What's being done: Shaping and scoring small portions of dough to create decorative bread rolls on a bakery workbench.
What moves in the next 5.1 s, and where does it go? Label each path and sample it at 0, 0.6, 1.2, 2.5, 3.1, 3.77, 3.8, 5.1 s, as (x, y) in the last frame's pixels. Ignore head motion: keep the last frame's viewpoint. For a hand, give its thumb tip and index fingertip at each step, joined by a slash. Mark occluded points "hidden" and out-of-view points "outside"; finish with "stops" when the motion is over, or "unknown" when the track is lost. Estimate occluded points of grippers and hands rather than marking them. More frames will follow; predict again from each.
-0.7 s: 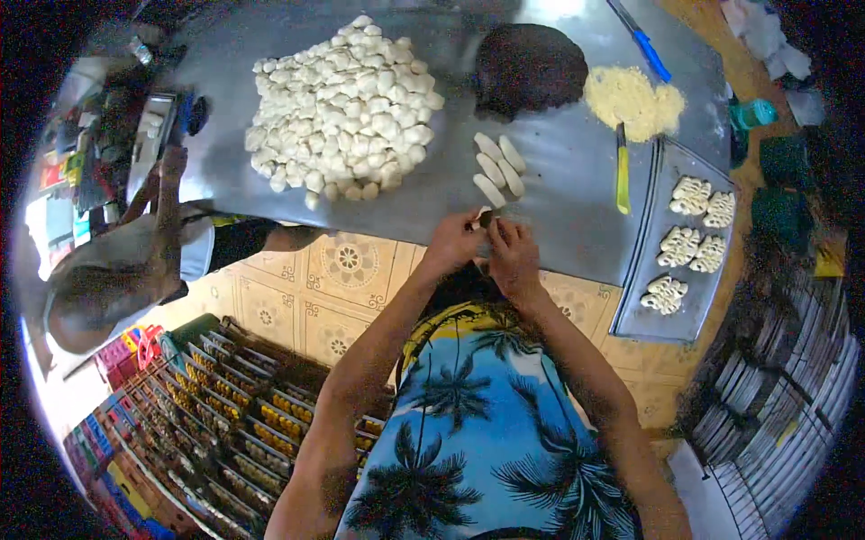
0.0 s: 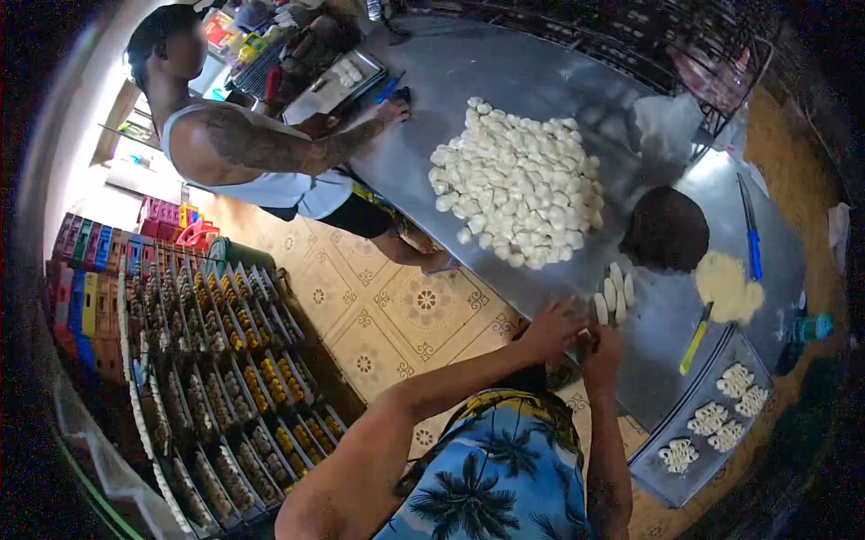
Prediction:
yellow-green handled knife: (695, 340) (695, 340) (695, 340) (693, 341) (624, 340) (607, 345) (606, 347) (599, 347)
small filled dough piece: (585, 336) (586, 332) (575, 335) (609, 333) hidden hidden hidden hidden
left hand: (575, 339)/(587, 321) (577, 337)/(585, 319) (570, 336)/(578, 324) (620, 313)/(630, 289) (607, 318)/(623, 296) (608, 321)/(623, 301) (609, 322)/(624, 302) (604, 315)/(616, 297)
right hand: (588, 340)/(593, 326) (591, 338)/(595, 328) (583, 348)/(587, 332) (683, 353)/(696, 347) (614, 352)/(621, 348) (603, 347)/(621, 323) (600, 354)/(617, 330) (595, 348)/(611, 323)

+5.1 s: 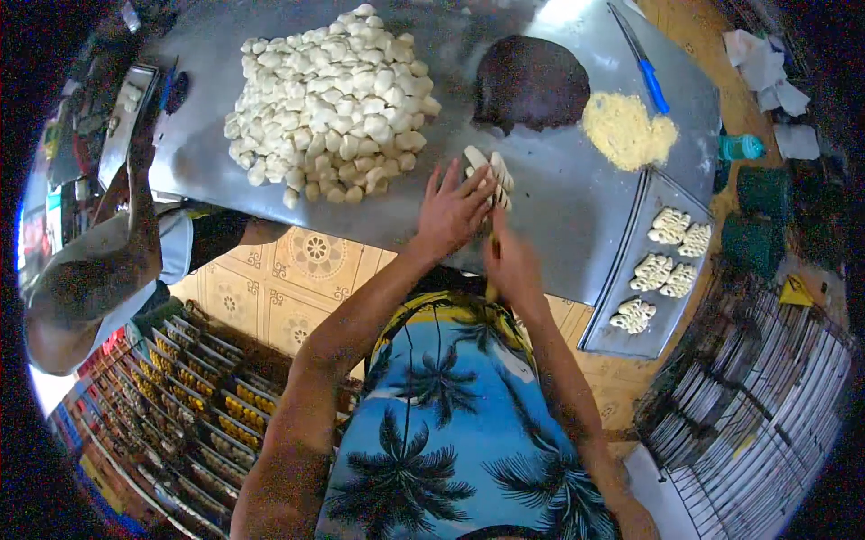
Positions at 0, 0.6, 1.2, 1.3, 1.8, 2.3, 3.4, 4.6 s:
yellow-green handled knife: (493, 247) (483, 237) (481, 230) (478, 250) (472, 236) (564, 218) (583, 229) (583, 229)
cluster of dough logs: (491, 178) (491, 178) (491, 178) (491, 178) (491, 178) (493, 192) (629, 131) (651, 314)
left hand: (486, 204)/(492, 180) (476, 206)/(483, 180) (475, 197)/(480, 170) (475, 198)/(479, 172) (467, 189)/(472, 163) (461, 204)/(478, 151) (609, 129)/(616, 128) (647, 284)/(647, 300)
right hand: (490, 247)/(498, 212) (483, 243)/(492, 208) (476, 230)/(487, 195) (474, 249)/(482, 212) (469, 232)/(479, 199) (549, 229)/(571, 210) (567, 249)/(602, 240) (621, 314)/(632, 306)

